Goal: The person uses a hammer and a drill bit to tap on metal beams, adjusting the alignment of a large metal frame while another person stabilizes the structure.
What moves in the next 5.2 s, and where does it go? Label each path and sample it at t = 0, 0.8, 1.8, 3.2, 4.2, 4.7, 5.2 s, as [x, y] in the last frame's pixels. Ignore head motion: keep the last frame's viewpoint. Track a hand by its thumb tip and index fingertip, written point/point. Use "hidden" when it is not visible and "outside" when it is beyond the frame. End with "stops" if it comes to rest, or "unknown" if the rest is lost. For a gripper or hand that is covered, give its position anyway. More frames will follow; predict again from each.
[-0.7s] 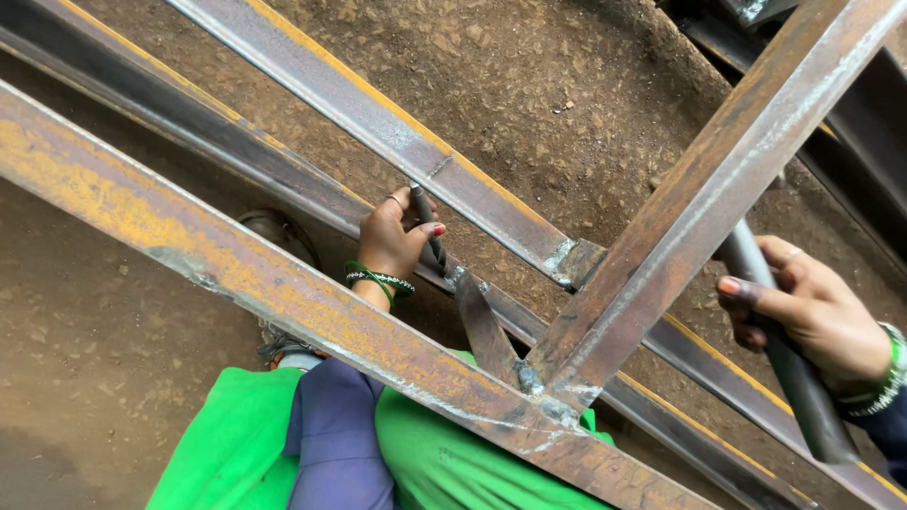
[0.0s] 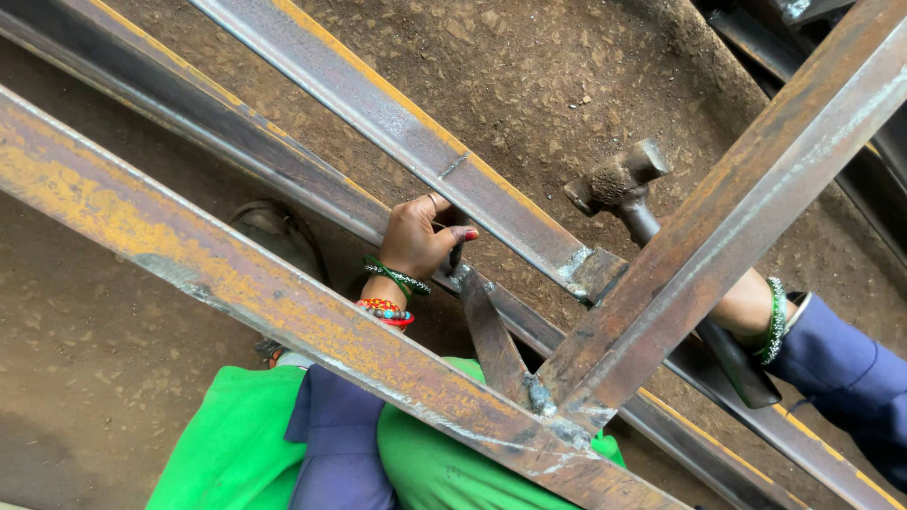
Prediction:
steel hammer with dark handle: [641, 221] [648, 221] [585, 192] [675, 136] [644, 131] [643, 143] [636, 184]
dark metal drill bit: [456, 246] [478, 236] hidden hidden hidden hidden [452, 247]
left hand: [476, 230]/[467, 212] [505, 245]/[502, 237] [487, 227]/[491, 216] [502, 230]/[502, 217] [500, 233]/[501, 219] [500, 236]/[504, 222] [468, 218]/[453, 206]
right hand: [663, 285]/[652, 261] [673, 284]/[666, 271] [614, 226]/[608, 188] [624, 216]/[626, 185] [623, 187]/[637, 132] [617, 217]/[629, 161] [630, 232]/[640, 192]

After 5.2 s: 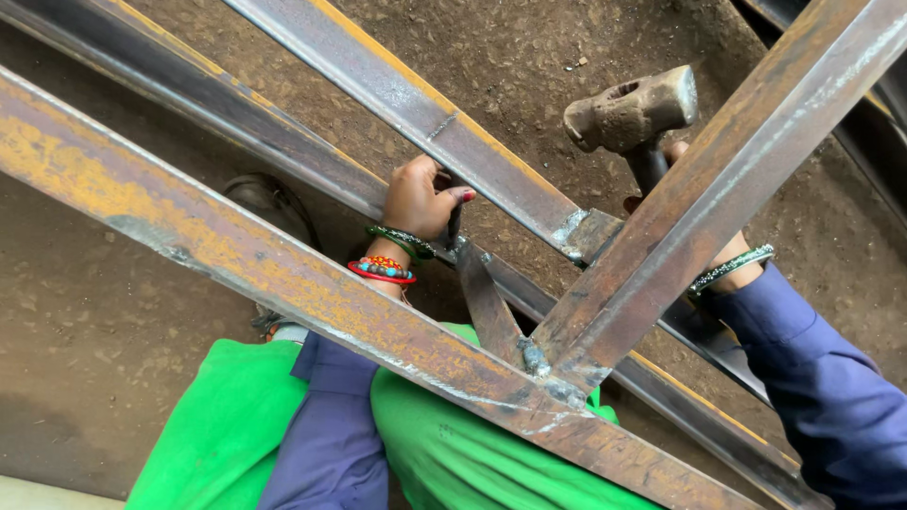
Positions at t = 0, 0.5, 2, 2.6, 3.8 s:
steel hammer with dark handle: [643, 150] [629, 164] [586, 109] [552, 64] [668, 151]
dark metal drill bit: [453, 218] [451, 218] [454, 197] [460, 194] [441, 198]
left hand: [470, 188]/[454, 176] [472, 198]/[448, 183] [474, 201]/[453, 181] [481, 193]/[466, 180] [460, 206]/[450, 191]
right hand: [637, 200]/[647, 159] [634, 211]/[642, 175] [597, 166]/[591, 111] [557, 121]/[543, 61] [669, 194]/[669, 175]

